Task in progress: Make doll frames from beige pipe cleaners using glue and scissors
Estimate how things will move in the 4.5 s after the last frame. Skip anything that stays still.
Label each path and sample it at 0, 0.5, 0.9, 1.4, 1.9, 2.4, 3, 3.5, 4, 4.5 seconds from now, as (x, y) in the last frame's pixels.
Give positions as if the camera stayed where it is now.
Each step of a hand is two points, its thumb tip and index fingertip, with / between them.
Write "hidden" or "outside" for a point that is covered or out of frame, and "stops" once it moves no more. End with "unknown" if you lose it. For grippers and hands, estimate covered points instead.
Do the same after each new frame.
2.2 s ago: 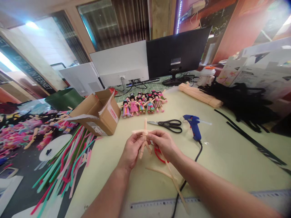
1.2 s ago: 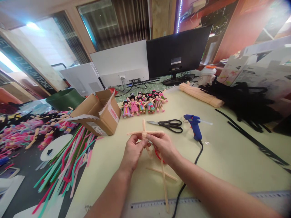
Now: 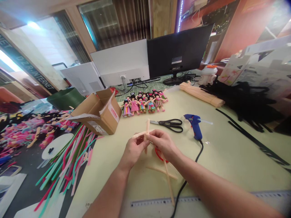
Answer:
right hand: (147, 135)/(147, 138) (147, 135)/(146, 136) (147, 135)/(145, 137) (146, 135)/(147, 139) (146, 135)/(144, 136) (147, 134)/(148, 140) (146, 136)/(147, 139) (148, 137)/(147, 140) (147, 135)/(142, 134) (146, 135)/(145, 139)

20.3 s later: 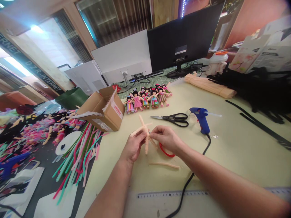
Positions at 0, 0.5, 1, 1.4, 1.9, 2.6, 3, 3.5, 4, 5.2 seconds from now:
left hand: (148, 131)/(149, 130) (149, 131)/(149, 132) (148, 131)/(149, 132) (149, 132)/(151, 131) (149, 131)/(149, 128) (148, 132)/(147, 132) (150, 133)/(148, 136) (149, 132)/(149, 134) (151, 133)/(153, 133) (149, 131)/(151, 131)

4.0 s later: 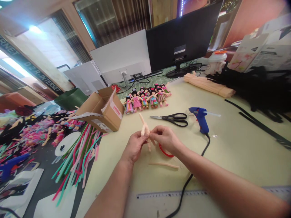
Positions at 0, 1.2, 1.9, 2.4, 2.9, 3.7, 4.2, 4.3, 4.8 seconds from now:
left hand: (150, 133)/(152, 133) (148, 132)/(150, 131) (147, 132)/(149, 130) (148, 133)/(149, 126) (148, 132)/(149, 125) (143, 130)/(145, 134) (143, 130)/(144, 134) (142, 129)/(144, 134) (139, 130)/(146, 135)
right hand: (150, 135)/(151, 137) (151, 130)/(153, 135) (149, 133)/(150, 135) (150, 132)/(151, 135) (149, 134)/(149, 135) (147, 135)/(147, 139) (145, 136)/(148, 144) stops

